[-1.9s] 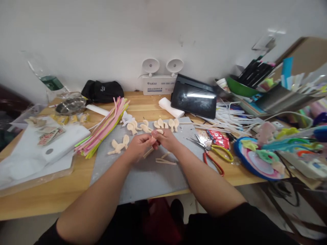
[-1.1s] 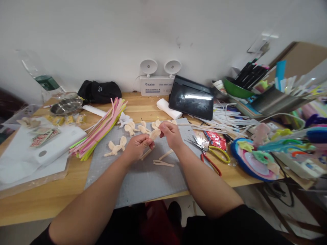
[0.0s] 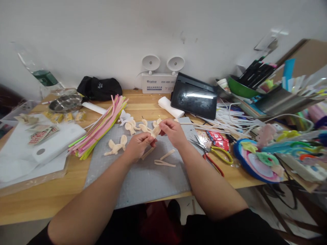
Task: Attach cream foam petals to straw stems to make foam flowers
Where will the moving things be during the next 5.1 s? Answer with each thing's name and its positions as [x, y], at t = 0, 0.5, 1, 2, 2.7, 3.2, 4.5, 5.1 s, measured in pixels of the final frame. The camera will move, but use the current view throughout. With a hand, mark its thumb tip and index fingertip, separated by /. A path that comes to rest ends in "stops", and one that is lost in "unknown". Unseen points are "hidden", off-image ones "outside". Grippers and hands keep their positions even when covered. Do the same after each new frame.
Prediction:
cream pipe-cleaner petal: [156, 131] [140, 141] hidden hidden [125, 150] stops
folded cream pipe-cleaner strip: [148, 154] [148, 154] [148, 154] [148, 132] [168, 118] [156, 119] [148, 133] [152, 125]
folded cream pipe-cleaner strip: [167, 154] [167, 154] [167, 154] [167, 154] [169, 154] [147, 124] [152, 144] [145, 127]
left hand: [154, 137]/[155, 144] [108, 121]/[115, 122] [147, 135]/[148, 137] [150, 134]/[148, 135] [165, 157]/[163, 155] [146, 131]/[145, 129] [153, 139]/[154, 146] [146, 131]/[144, 132]
right hand: [160, 123]/[159, 128] [145, 132]/[145, 137] [155, 148]/[153, 148] [152, 138]/[154, 138] [168, 117]/[169, 120] [157, 125]/[160, 128] [150, 136]/[151, 135] [153, 130]/[153, 128]

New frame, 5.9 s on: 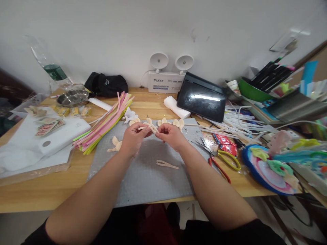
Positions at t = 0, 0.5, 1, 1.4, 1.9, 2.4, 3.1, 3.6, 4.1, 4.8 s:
folded cream pipe-cleaner strip: [153, 129] [154, 128] [159, 126] [168, 123] [180, 124] [170, 129] [158, 132] [161, 126] [157, 134] [149, 129]
folded cream pipe-cleaner strip: [145, 127] [149, 126] [156, 136] [160, 131] [161, 131] [161, 130] hidden hidden hidden hidden
folded cream pipe-cleaner strip: [167, 165] [167, 165] [167, 165] [167, 165] [167, 165] [167, 165] [167, 165] [167, 165] [167, 165] [164, 138]
left hand: [150, 128]/[148, 129] [147, 129]/[149, 129] [155, 139]/[161, 131] [154, 136]/[156, 134] [143, 129]/[143, 131] [152, 132]/[150, 133] [157, 137]/[157, 137] [158, 137]/[157, 137] [158, 135]/[157, 138] [151, 130]/[148, 132]
right hand: [154, 134]/[159, 134] [155, 133]/[161, 133] [159, 126]/[162, 130] [165, 123]/[170, 127] [183, 115]/[187, 120] [163, 125]/[161, 123] [158, 129]/[158, 132] [155, 131]/[160, 136] [157, 131]/[162, 134] [159, 133]/[163, 135]

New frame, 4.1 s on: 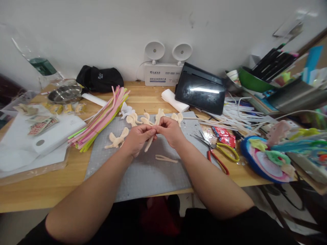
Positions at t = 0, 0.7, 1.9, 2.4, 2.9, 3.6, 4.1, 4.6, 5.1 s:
folded cream pipe-cleaner strip: [154, 129] [146, 124] [147, 147] [144, 147] [142, 152] [148, 139] [143, 140] [141, 139] [143, 143]
folded cream pipe-cleaner strip: [166, 159] [161, 133] [154, 130] [147, 135] [146, 139] [143, 131] [145, 130] [141, 133] [151, 147]
left hand: [156, 130]/[155, 133] [148, 125]/[146, 127] [153, 128]/[150, 132] [152, 127]/[147, 130] [154, 132]/[150, 136] [141, 120]/[138, 127] [141, 120]/[138, 126] [133, 119]/[134, 125] [145, 124]/[141, 130]
right hand: [154, 126]/[160, 128] [156, 128]/[160, 129] [151, 133]/[156, 131] [152, 131]/[154, 131] [152, 132]/[155, 132] [150, 132]/[154, 136] [150, 133]/[153, 137] [148, 142]/[155, 146] [148, 132]/[151, 136]

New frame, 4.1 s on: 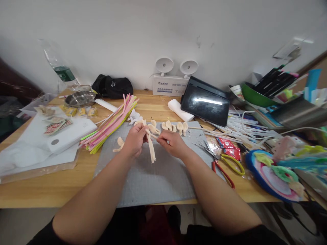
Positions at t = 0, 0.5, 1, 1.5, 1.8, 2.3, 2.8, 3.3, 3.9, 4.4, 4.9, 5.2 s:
folded cream pipe-cleaner strip: [151, 146] [149, 144] [151, 149] [164, 126] [164, 126] [164, 131] [163, 135] [163, 136] [163, 141] [163, 143] [163, 140] [169, 147]
folded cream pipe-cleaner strip: [154, 136] [150, 139] [159, 152] [167, 148] [161, 148] [157, 151] [151, 150] [151, 156] [156, 159] hidden hidden hidden
left hand: [150, 127]/[147, 132] [143, 125]/[143, 131] [154, 131]/[150, 136] [165, 137]/[161, 140] [163, 135]/[161, 139] [165, 139]/[164, 141] [159, 133]/[158, 139] [162, 140]/[159, 145] [160, 139]/[163, 146] [161, 145]/[158, 149] [162, 143]/[162, 145] [166, 150]/[167, 155]
right hand: [158, 139]/[160, 143] [156, 148]/[162, 152] [156, 138]/[158, 142] [161, 133]/[164, 135] [161, 132]/[164, 135] [161, 134]/[167, 136] [162, 135]/[160, 136] [163, 140]/[162, 141] [165, 140]/[164, 143] [164, 142]/[163, 146] [168, 138]/[168, 141] [185, 147]/[178, 144]

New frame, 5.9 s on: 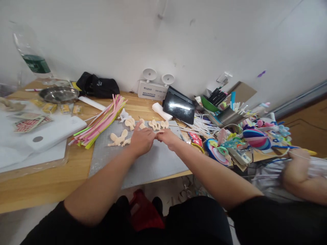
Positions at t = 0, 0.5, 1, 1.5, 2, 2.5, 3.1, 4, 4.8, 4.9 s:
folded cream pipe-cleaner strip: [155, 135] [162, 137] [155, 135] [142, 124] [152, 124] [152, 131] [152, 130] [150, 128] [156, 123] [154, 123]
left hand: [154, 138]/[155, 140] [158, 139]/[156, 142] [155, 138]/[154, 141] [144, 124]/[143, 127] [151, 127]/[149, 130] [154, 134]/[150, 138] [151, 130]/[148, 132] [153, 131]/[151, 131] [156, 131]/[151, 123] [155, 131]/[153, 126]
right hand: [155, 137]/[157, 140] [161, 138]/[159, 138] [156, 137]/[159, 139] [147, 132]/[143, 126] [154, 128]/[151, 129] [154, 128]/[153, 130] [155, 127]/[155, 129] [155, 126]/[155, 127] stops

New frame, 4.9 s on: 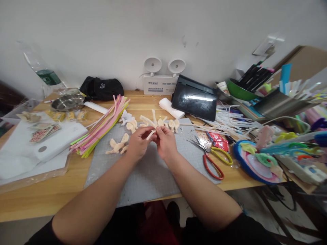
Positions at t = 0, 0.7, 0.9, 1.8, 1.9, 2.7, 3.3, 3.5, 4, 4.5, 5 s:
folded cream pipe-cleaner strip: [154, 125] [147, 127] [150, 130] [151, 133] [151, 134] [151, 133] [151, 143] [152, 137] [153, 132] stops
left hand: [155, 137]/[153, 129] [149, 131]/[145, 132] [153, 134]/[150, 137] [154, 141]/[151, 147] [154, 140]/[151, 147] [151, 134]/[150, 137] [151, 142]/[147, 146] [153, 137]/[149, 138] [155, 138]/[152, 144] [154, 137]/[149, 143] [155, 137]/[150, 142]
right hand: [157, 127]/[158, 131] [151, 132]/[151, 135] [151, 131]/[152, 134] [150, 136]/[154, 138] [150, 136]/[154, 138] [152, 133]/[155, 136] [150, 143]/[153, 144] [152, 136]/[154, 137] [151, 134]/[154, 136] [154, 131]/[156, 132] [156, 133]/[159, 133]

